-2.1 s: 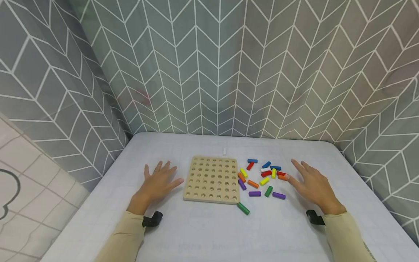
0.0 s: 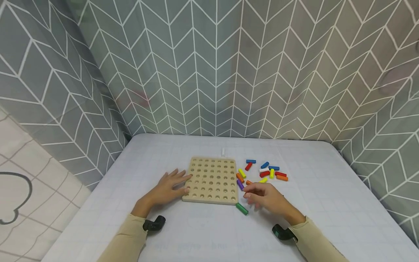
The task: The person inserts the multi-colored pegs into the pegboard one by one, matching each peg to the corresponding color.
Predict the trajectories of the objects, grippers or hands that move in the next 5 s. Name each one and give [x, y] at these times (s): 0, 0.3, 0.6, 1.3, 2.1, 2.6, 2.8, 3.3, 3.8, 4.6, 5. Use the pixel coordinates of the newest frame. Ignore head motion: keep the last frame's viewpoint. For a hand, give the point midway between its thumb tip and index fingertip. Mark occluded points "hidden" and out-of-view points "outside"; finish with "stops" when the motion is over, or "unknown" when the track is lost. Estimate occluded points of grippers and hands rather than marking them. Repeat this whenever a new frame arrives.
green peg: [242, 209] [242, 209] [242, 209] [240, 210] [240, 210] [243, 202] [244, 196] [241, 181] [242, 170] [240, 161] [240, 159]
right hand: [244, 196] [241, 202] [238, 207] [238, 211] [239, 213] [241, 202] [241, 196] [240, 180] [241, 168] [241, 159] [241, 156]

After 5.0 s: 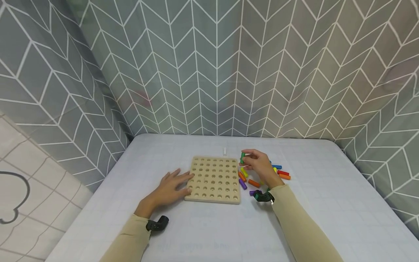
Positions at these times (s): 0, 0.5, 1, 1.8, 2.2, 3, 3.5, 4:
green peg: [242, 158] [239, 156] [236, 155] [235, 157] stops
right hand: [243, 155] [238, 154] [235, 153] [233, 155] [232, 155] [233, 156] [241, 155] [253, 160]

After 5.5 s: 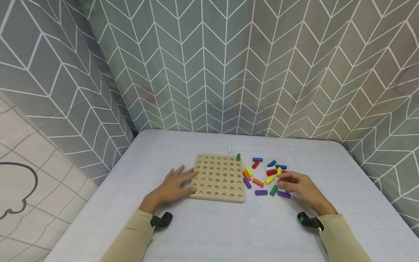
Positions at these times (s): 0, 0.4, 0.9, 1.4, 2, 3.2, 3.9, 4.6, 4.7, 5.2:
purple peg: [284, 194] [284, 194] [284, 194] [282, 193] [283, 188] [277, 173] [267, 162] [257, 163] [255, 162] [246, 160]
right hand: [278, 181] [276, 186] [278, 191] [281, 196] [282, 190] [277, 169] [268, 159] [257, 159] [256, 159] [245, 158]

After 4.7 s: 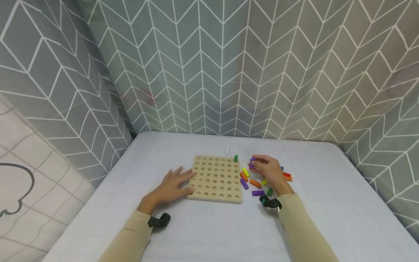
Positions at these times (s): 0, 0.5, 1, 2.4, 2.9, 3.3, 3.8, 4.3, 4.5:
purple peg: [252, 163] [243, 162] [239, 160] [236, 163] stops
right hand: [253, 160] [242, 159] [238, 158] [236, 162] [237, 161] [241, 159] [249, 163] [262, 173] [266, 176]

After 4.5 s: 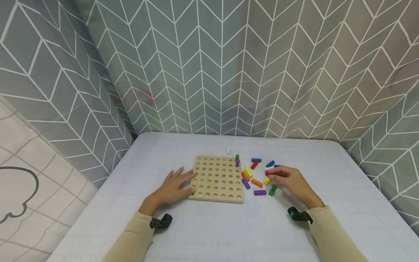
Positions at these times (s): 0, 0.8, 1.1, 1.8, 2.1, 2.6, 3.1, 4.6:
green peg: [273, 190] [273, 190] [272, 191] [272, 190] [271, 190] [272, 180] [269, 174] [246, 149]
right hand: [268, 176] [271, 188] [272, 191] [269, 192] [269, 192] [271, 180] [269, 172] [245, 147]

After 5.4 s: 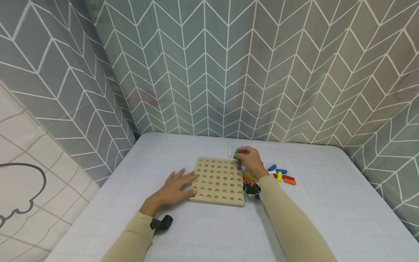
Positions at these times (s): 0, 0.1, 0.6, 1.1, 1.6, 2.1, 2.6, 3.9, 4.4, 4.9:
right hand: [235, 153] [234, 154] [231, 158] [231, 159] [231, 160] [240, 153] [244, 159] [262, 184] [260, 190] [258, 196]

